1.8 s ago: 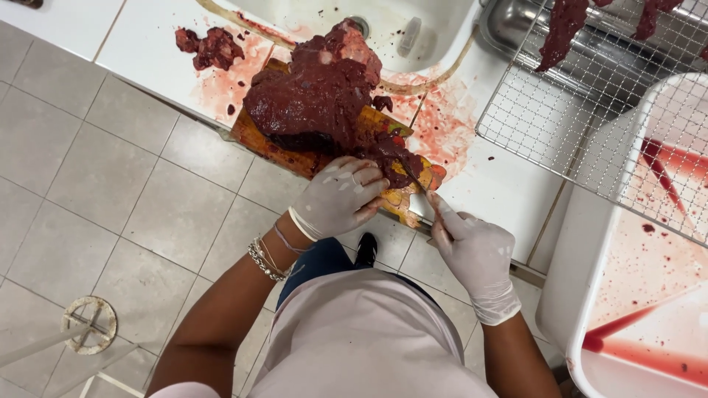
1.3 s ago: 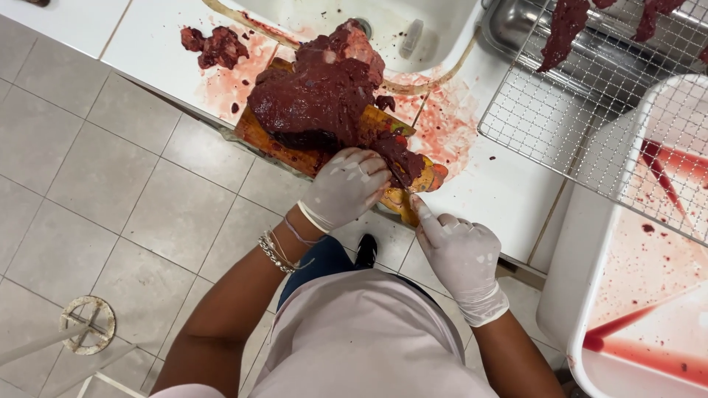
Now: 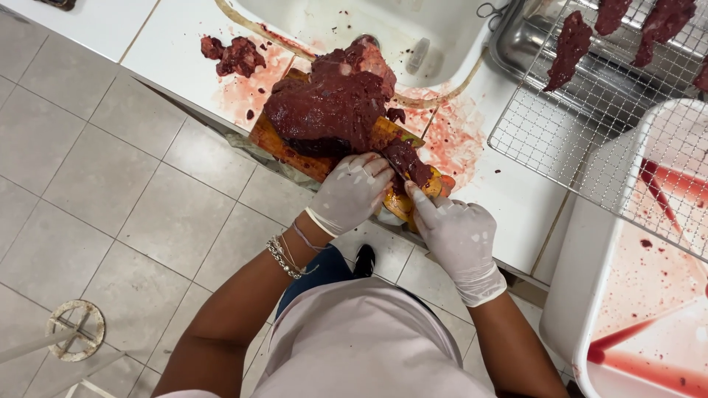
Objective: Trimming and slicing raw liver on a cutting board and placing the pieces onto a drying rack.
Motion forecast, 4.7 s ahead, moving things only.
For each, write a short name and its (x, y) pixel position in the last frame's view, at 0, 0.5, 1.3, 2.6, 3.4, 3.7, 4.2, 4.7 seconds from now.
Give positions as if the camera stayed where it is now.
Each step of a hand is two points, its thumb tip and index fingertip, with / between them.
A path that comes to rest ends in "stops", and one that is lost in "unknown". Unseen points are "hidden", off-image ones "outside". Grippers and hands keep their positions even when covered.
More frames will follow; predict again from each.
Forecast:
small kitchen knife: (407, 182) (424, 184) (405, 185) (393, 192) (406, 204) (415, 207) (416, 193) (399, 205)
broad liver slice: (406, 163) (401, 166) (401, 164) (394, 168) (390, 170) (388, 168) (395, 163) (394, 161)
left hand: (393, 188)/(397, 169) (381, 196)/(385, 176) (378, 177)/(383, 170) (366, 195)/(370, 182) (355, 189)/(359, 175) (359, 196)/(359, 185) (363, 202)/(366, 186) (373, 200)/(377, 187)
right hand: (421, 208)/(413, 188) (430, 205)/(428, 184) (417, 210)/(411, 193) (408, 214)/(401, 197) (425, 228)/(420, 214) (428, 231)/(422, 216) (429, 217)/(425, 202) (417, 227)/(408, 212)

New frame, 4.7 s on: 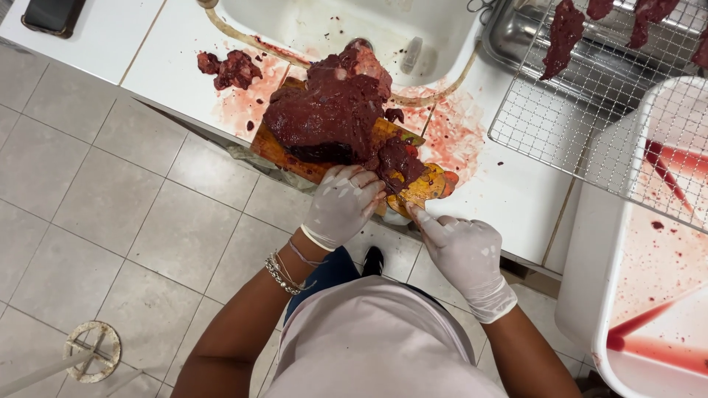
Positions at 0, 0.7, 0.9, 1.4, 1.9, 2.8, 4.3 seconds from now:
small kitchen knife: (407, 205) (434, 224) (404, 204) (414, 207) (420, 221) (437, 237) (444, 212)
narrow liver strip: hidden (370, 168) (370, 173) (364, 172) (353, 173) (367, 171) (407, 167)
left hand: (380, 201)/(382, 188) (370, 188)/(376, 179) (370, 195)/(373, 186) (357, 190)/(356, 176) (341, 175)/(318, 168) (368, 182)/(358, 182) (394, 158)/(400, 143)
right hand: (426, 225)/(416, 210) (455, 244)/(442, 228) (419, 222)/(414, 215) (435, 224)/(425, 213) (436, 241)/(432, 226) (448, 260)/(447, 238) (450, 231)/(455, 211)

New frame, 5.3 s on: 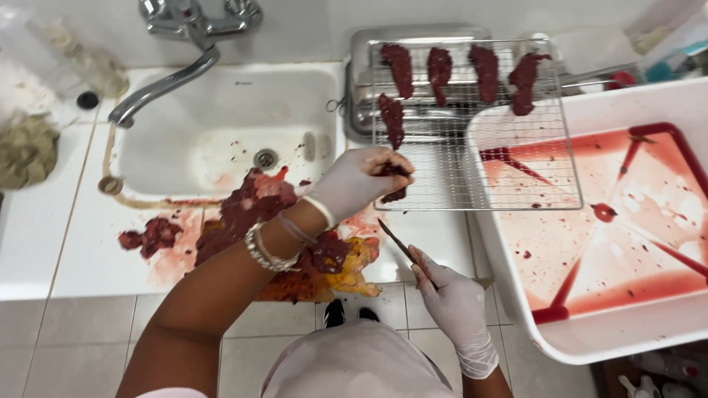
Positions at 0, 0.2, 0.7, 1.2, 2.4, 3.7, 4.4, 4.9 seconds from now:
small kitchen knife: (408, 253) (429, 239) (431, 237) (420, 253) (369, 263) (422, 270) (417, 268) (370, 256)
narrow liver strip: (394, 184) (437, 177) (428, 134) stops
broad liver slice: (329, 253) (329, 253) (329, 253) (329, 253) (326, 244) (477, 162) (463, 139) (463, 139)
left hand: (409, 183)/(414, 172) (447, 169)/(454, 161) (427, 111)/(437, 107) (369, 144)/(372, 155) (330, 232)/(327, 224) (483, 155)/(495, 145) (404, 99)/(402, 64) (242, 255)/(241, 248)
right hand: (419, 269)/(416, 248) (436, 254)/(437, 231) (439, 256)/(440, 234) (429, 269)/(427, 249) (379, 269)/(371, 256) (434, 288)/(426, 270) (430, 283)/(422, 262) (382, 279)/(379, 248)

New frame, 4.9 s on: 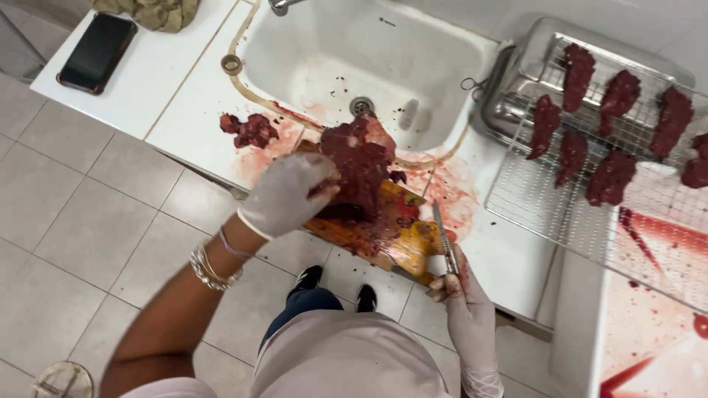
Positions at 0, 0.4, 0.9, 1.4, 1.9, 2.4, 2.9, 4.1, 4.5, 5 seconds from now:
small kitchen knife: (447, 248) (394, 238) (359, 239) (363, 228) (360, 225) (357, 255) (360, 234) (373, 231) (364, 224) (369, 212)
left hand: (337, 187)/(336, 180) (318, 198)/(320, 185) (348, 217)/(355, 208) (349, 220)/(349, 203) (351, 214)/(348, 206) stops
right hand: (451, 275)/(458, 245) (383, 264)/(401, 238) (348, 275)/(361, 243) (350, 261)/(367, 230) (358, 259)/(362, 229) (361, 285)/(361, 256) (359, 276)/(363, 238) (369, 265)/(376, 236) (357, 258)/(362, 232) (364, 240)/(368, 218)

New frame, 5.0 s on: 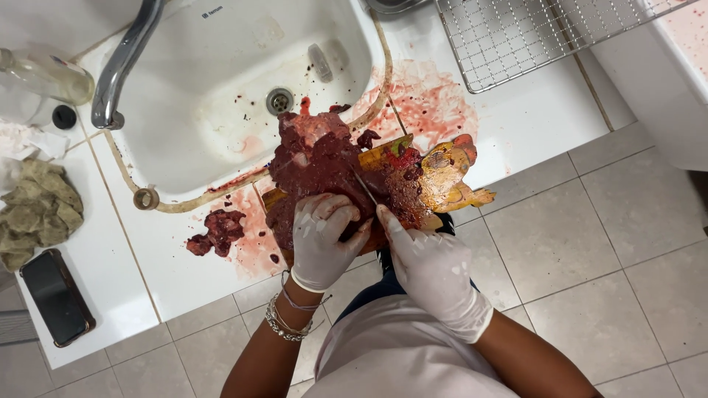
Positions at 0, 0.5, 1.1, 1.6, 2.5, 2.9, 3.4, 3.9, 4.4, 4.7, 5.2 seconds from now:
small kitchen knife: (377, 206) (370, 196) (374, 205) (392, 222) (398, 224) (373, 205) (407, 229) (411, 231) (432, 218) (399, 212) (413, 228)
right hand: (398, 234)/(382, 213) (394, 224)/(375, 201) (398, 237)/(378, 210) (427, 255)/(395, 225) (429, 261)/(409, 237) (399, 237)/(381, 212) (461, 265)/(413, 234) (460, 267)/(417, 237) (448, 245)/(439, 223) (431, 244)/(406, 218) (455, 259)/(421, 230)

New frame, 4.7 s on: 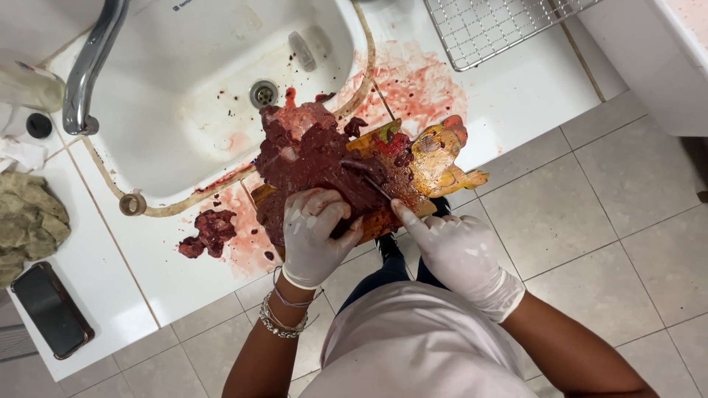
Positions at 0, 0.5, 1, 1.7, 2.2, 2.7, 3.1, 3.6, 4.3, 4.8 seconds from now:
small kitchen knife: (392, 201) (406, 216) (421, 220) (440, 227) (400, 198) (373, 197) (375, 190) (406, 218) (417, 226) (400, 202)
small liver slice: (368, 170) (368, 170) (368, 170) (381, 164) (376, 147) (377, 142) (384, 142) (391, 140) (396, 141) (399, 141)
left hand: (359, 218)/(348, 216) (351, 216)/(341, 217) (352, 219)/(341, 217) (357, 162)/(361, 157) (361, 149)/(360, 142) (367, 144)/(368, 136) (370, 144)/(370, 136) (377, 143)/(377, 135) (381, 142)/(376, 122) (389, 143)/(384, 120)
right hand: (426, 232)/(399, 207) (450, 244)/(414, 219) (477, 250)/(436, 229) (506, 256)/(451, 232) (446, 230)/(416, 208) (407, 224)/(379, 202) (407, 218)/(380, 194) (449, 246)/(411, 220) (456, 254)/(423, 229) (434, 231)/(406, 203)

